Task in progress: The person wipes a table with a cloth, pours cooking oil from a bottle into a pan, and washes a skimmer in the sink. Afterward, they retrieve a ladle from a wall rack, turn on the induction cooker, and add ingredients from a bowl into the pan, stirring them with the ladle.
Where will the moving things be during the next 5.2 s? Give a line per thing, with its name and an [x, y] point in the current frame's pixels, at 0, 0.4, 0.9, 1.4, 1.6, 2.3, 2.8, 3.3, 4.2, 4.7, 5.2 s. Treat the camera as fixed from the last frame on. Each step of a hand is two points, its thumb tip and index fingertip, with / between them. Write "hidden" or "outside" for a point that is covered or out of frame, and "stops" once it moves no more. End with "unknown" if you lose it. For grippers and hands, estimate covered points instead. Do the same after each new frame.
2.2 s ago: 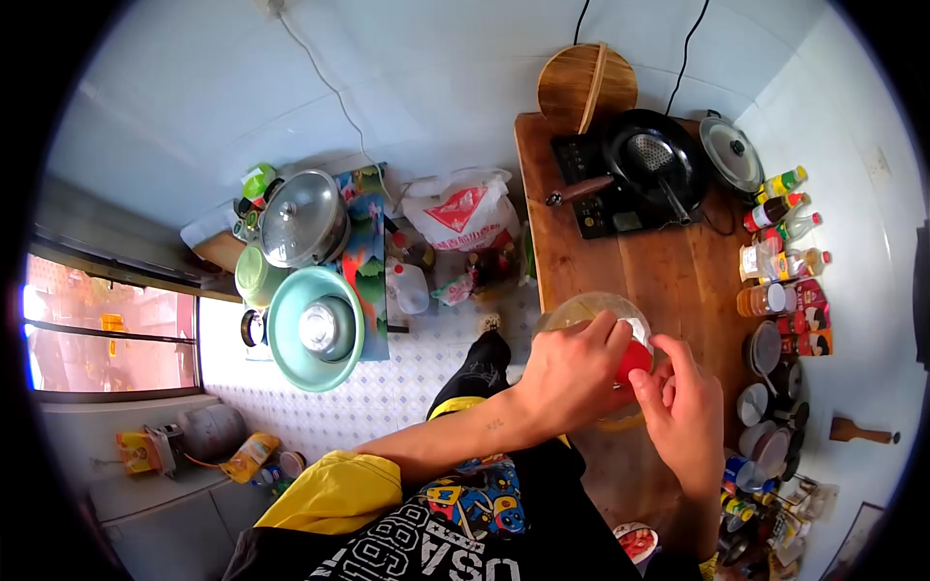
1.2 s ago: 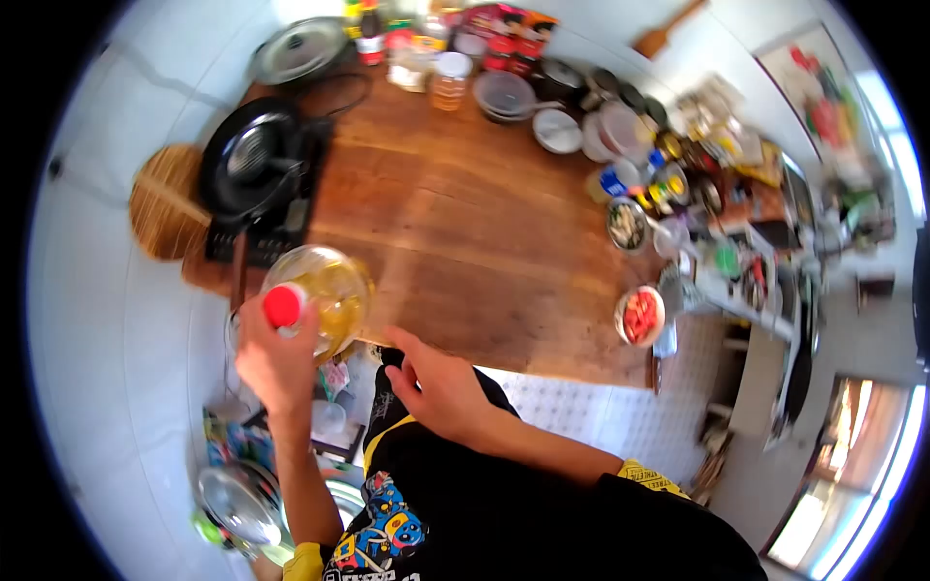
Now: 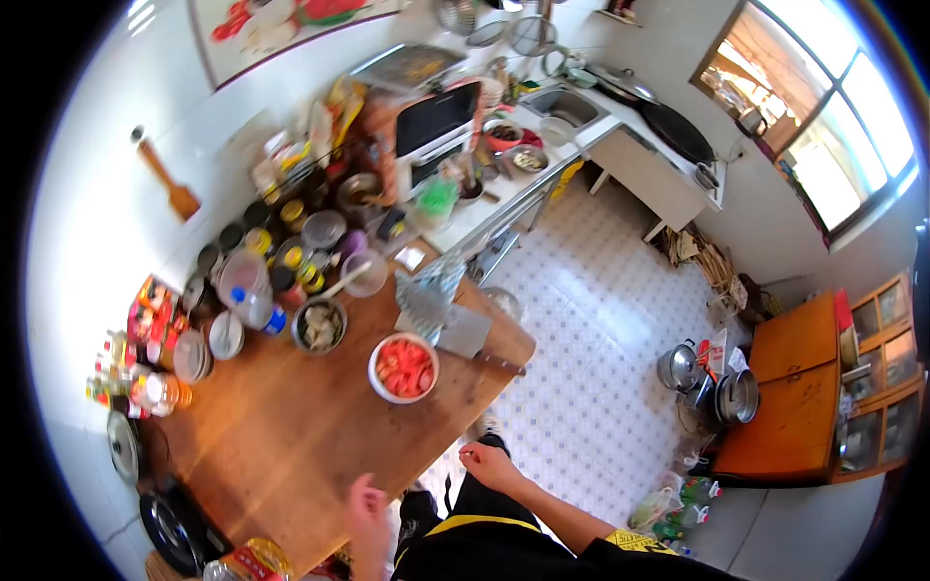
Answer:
pinkish-red cloth: [532, 139] [532, 139] [532, 139] [533, 140] [564, 149] [622, 291] [512, 488] [365, 512] [239, 433] [308, 483] [258, 407]
left hand: [382, 495]/[371, 479] [539, 362]/[529, 351] [575, 163]/[568, 156] [553, 147]/[547, 144] [581, 154]/[574, 151] [624, 309]/[614, 308] [505, 515]/[498, 519] [363, 536]/[343, 537] [232, 431]/[217, 420] [317, 476]/[308, 464] [258, 399]/[260, 393]
right hand: [462, 458]/[462, 453] [597, 326]/[594, 328] [596, 171]/[595, 172] [581, 150]/[583, 145] [583, 153]/[584, 146] [628, 279]/[613, 295] [510, 467]/[485, 465] [375, 487]/[365, 482] [232, 436]/[220, 420] [318, 488]/[310, 471] [254, 407]/[264, 389]

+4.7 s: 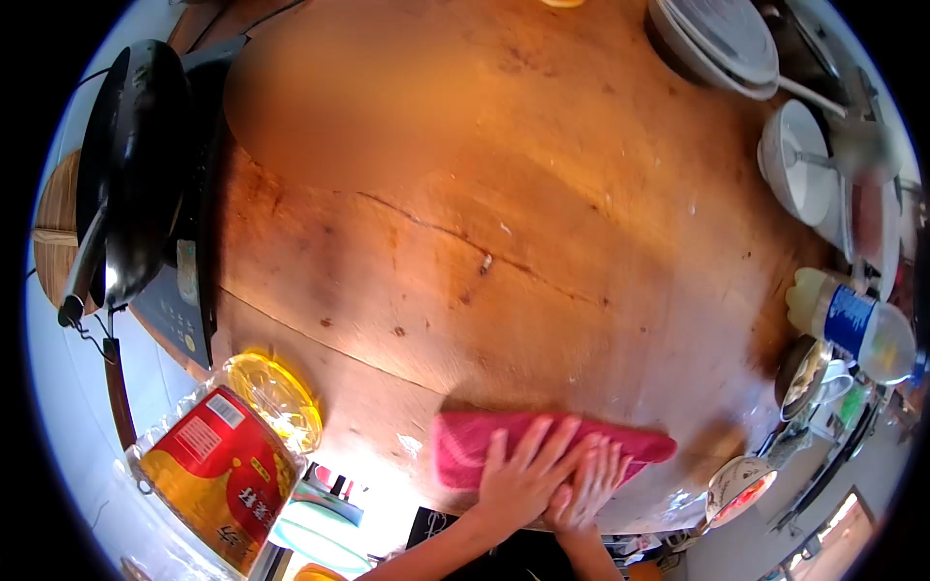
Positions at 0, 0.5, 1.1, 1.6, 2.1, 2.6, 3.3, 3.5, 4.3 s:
pinkish-red cloth: [538, 450] [672, 267] [369, 132] [450, 214] [253, 251] [512, 484] [691, 408] [600, 498] [742, 397]
left hand: [569, 473]/[582, 440] [715, 313]/[720, 302] [412, 145]/[393, 77] [554, 203]/[574, 149] [281, 228]/[243, 189] [522, 479]/[507, 451] [637, 374]/[654, 321] [567, 507]/[574, 483] [736, 361]/[755, 323]
right hand: [551, 491]/[569, 452] [704, 318]/[728, 310] [413, 158]/[405, 88] [531, 217]/[563, 154] [287, 236]/[271, 192] [533, 506]/[525, 471] [633, 409]/[649, 362] [556, 524]/[569, 498] [719, 545]/[718, 530]

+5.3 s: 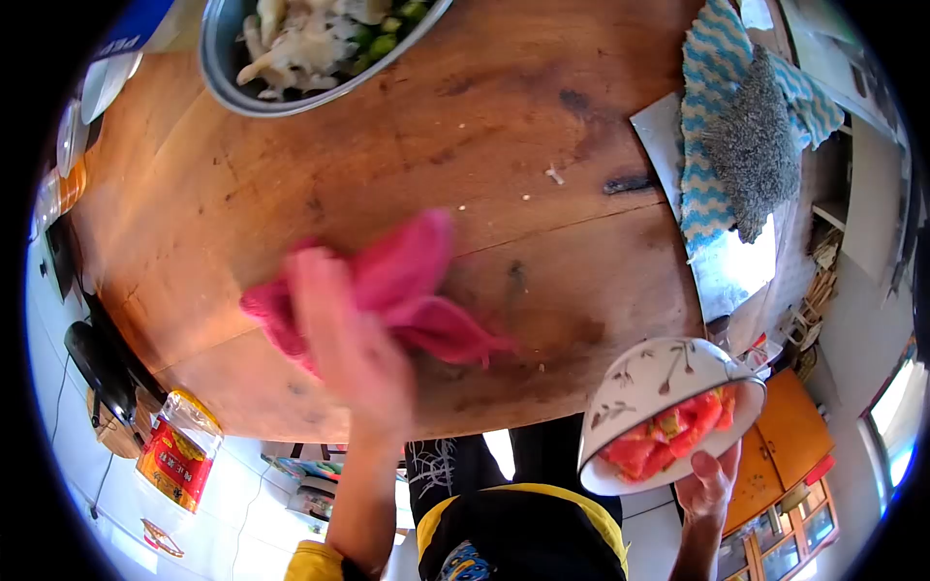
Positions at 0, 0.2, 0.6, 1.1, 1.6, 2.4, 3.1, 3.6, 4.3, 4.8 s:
pinkish-red cloth: [375, 298] [310, 246] [517, 232] [476, 299] [295, 337] [263, 380] [174, 360] [315, 483] [238, 382] [457, 411]
bowl of chopped tomatoes: [668, 417] [694, 426] [680, 461] [672, 509] [695, 497] [583, 308] [573, 321] stops
left hand: [371, 303]/[332, 252] [287, 219]/[247, 200] [586, 236]/[575, 184] [482, 269]/[444, 208] [288, 326]/[269, 282] [274, 361]/[267, 358] [167, 347]/[149, 350] [295, 459]/[300, 456] [228, 381]/[224, 362] [463, 424]/[464, 412]
right hand: [702, 455]/[715, 386] [715, 465]/[725, 401] [699, 493]/[706, 434] [689, 538]/[710, 483] [707, 527]/[729, 468] [636, 379]/[655, 294] [586, 420]/[611, 392] [550, 396]/[589, 395] [532, 396]/[580, 403] [532, 414]/[573, 405]

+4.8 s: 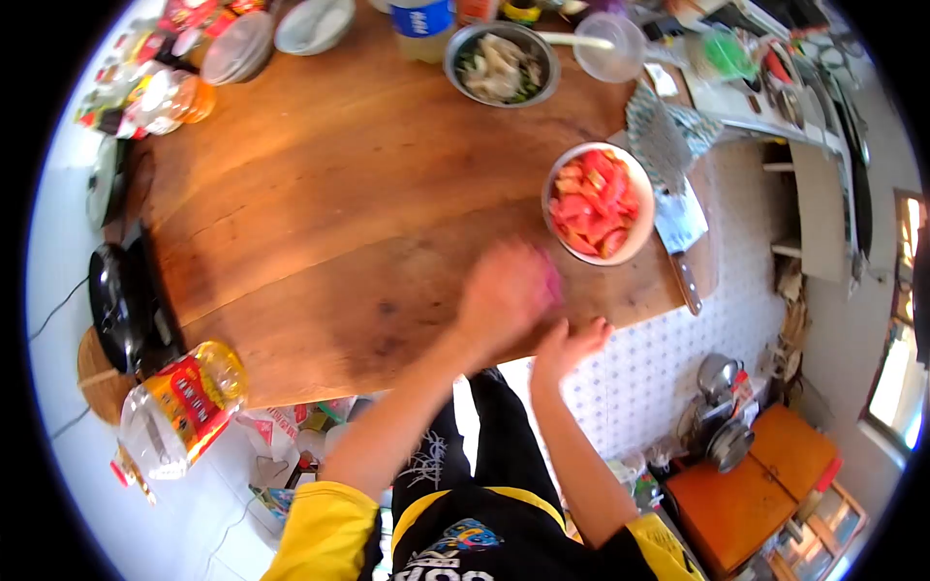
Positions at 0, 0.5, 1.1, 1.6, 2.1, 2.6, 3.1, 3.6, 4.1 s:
pinkish-red cloth: [538, 280] [281, 298] [355, 220] [357, 260] [466, 331] [565, 379] [529, 390] [514, 368] [505, 274]
left hand: [539, 295]/[544, 276] [253, 293]/[247, 289] [327, 225]/[325, 204] [331, 247]/[326, 231] [444, 348]/[448, 330] [552, 382]/[552, 378] [549, 413]/[552, 390] [460, 462]/[473, 440] [209, 534]/[199, 527]
right hand: [572, 333]/[599, 325] [448, 272]/[468, 239] [422, 258]/[447, 225] [421, 258]/[447, 223] [485, 365]/[481, 355] [599, 396]/[591, 397] [600, 393]/[574, 374] [506, 405]/[492, 406] [327, 397]/[329, 373]

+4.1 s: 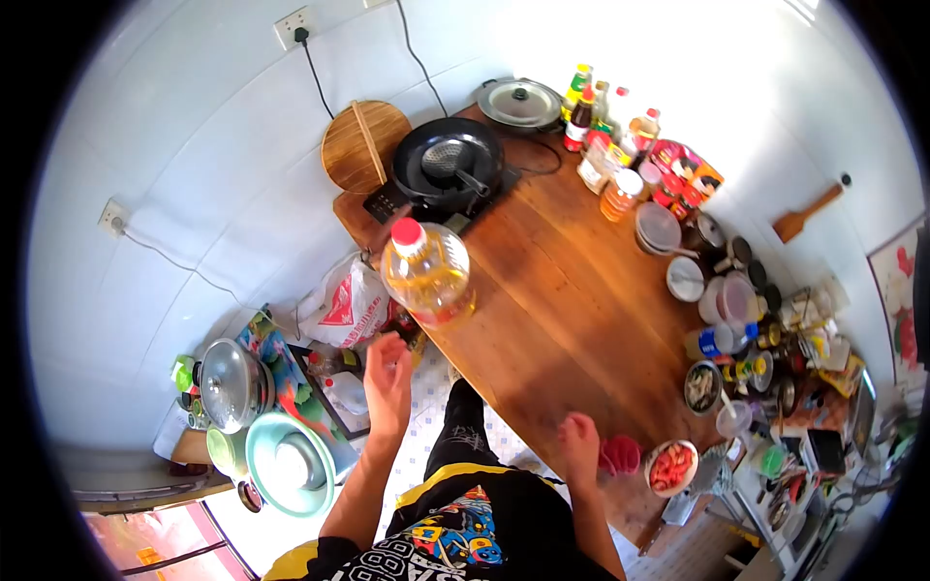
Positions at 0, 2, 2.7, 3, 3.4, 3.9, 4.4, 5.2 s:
large cooking oil bottle: [429, 273] [504, 282] [526, 250] [528, 239] [534, 230] [548, 216] [552, 216] [555, 215]
left hand: [413, 359]/[400, 341] [384, 135]/[373, 139] [422, 173]/[414, 166] [428, 166]/[423, 166] [431, 159]/[427, 159] [433, 145]/[429, 147] [435, 149]/[431, 152] [434, 152]/[431, 156]
right hand: [568, 417]/[572, 411] [508, 272]/[509, 277] [583, 205]/[572, 218] [587, 201]/[576, 214] [592, 203]/[582, 217] [599, 206]/[591, 220] [596, 210]/[588, 223] [593, 215]/[586, 228]

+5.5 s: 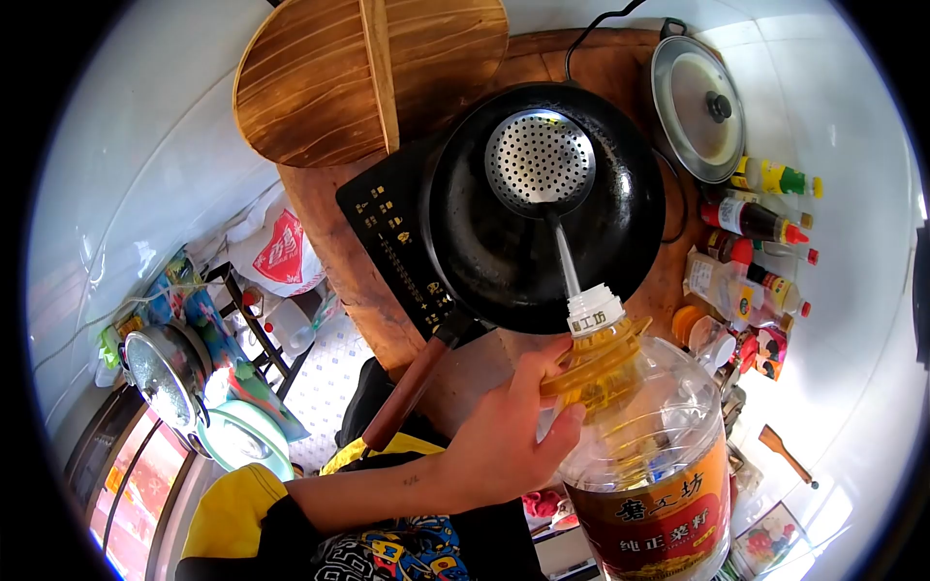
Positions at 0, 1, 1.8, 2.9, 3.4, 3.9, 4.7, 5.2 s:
large cooking oil bottle: [639, 450] [638, 451] [635, 450] [561, 476] [509, 535] [503, 530] [469, 521] [414, 545]
red bottle cap: hidden hidden hidden hidden [613, 565] [571, 570] [542, 560] outside
left hand: [574, 411]/[555, 371] [579, 421]/[560, 339] [581, 407]/[562, 340] outside [508, 563]/[513, 560] [502, 558]/[504, 559] [493, 567]/[495, 558] [428, 571]/[422, 568]
right hand: [661, 466]/[646, 458] [654, 465]/[640, 458] [646, 467]/[633, 460] [572, 480]/[563, 471] [592, 577]/[627, 553] [558, 580]/[592, 562] [524, 571]/[557, 563] outside

